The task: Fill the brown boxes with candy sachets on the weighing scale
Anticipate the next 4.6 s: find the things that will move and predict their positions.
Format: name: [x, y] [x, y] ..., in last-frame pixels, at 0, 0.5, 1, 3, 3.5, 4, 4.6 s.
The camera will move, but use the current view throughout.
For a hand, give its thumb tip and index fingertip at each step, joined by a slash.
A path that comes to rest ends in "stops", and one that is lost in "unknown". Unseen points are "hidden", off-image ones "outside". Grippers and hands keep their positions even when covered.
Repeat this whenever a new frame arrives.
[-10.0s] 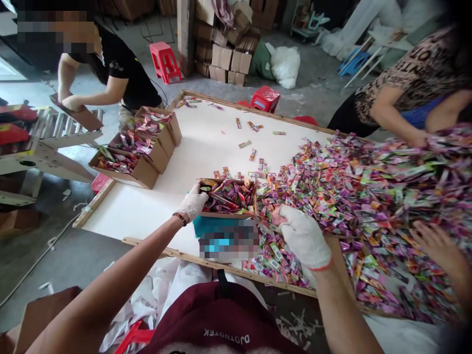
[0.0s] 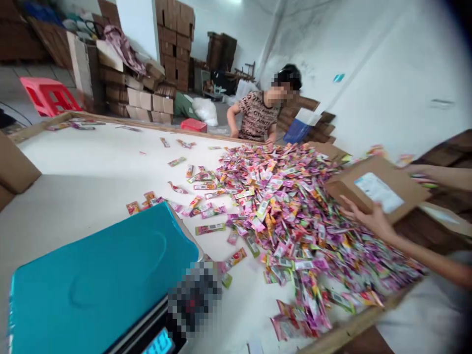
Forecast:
handful of candy sachets: hidden hidden hidden outside [165, 197] [290, 221] hidden
right hand: [384, 191]/[351, 201] [337, 317]/[326, 274] [354, 261]/[354, 251] unknown

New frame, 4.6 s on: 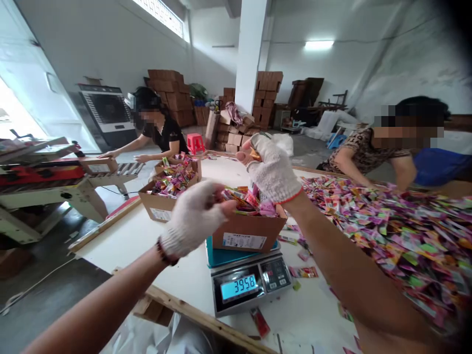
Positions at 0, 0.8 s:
left hand: [228, 201]/[223, 196] [213, 203]/[214, 199]
right hand: [237, 154]/[241, 152] [346, 245]/[349, 239]

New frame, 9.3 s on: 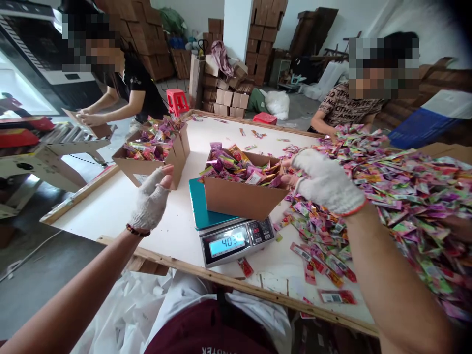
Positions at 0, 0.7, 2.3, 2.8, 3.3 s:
plain brown cardboard box of sachets: [243, 189] [246, 188] hidden hidden [139, 170]
left hand: [173, 173]/[176, 164] [240, 166]/[241, 160] unknown
right hand: [284, 175]/[284, 167] [294, 158]/[290, 164] [265, 193]/[263, 188] [285, 208]/[283, 200] [291, 165]/[297, 163]

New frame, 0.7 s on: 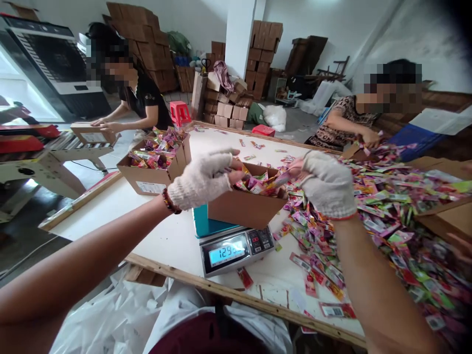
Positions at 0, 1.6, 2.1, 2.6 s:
plain brown cardboard box of sachets: [247, 197] hidden hidden [142, 177]
right hand: [291, 169]/[288, 175] [264, 202]/[262, 197] [284, 218]/[282, 209] [289, 175]/[295, 173]

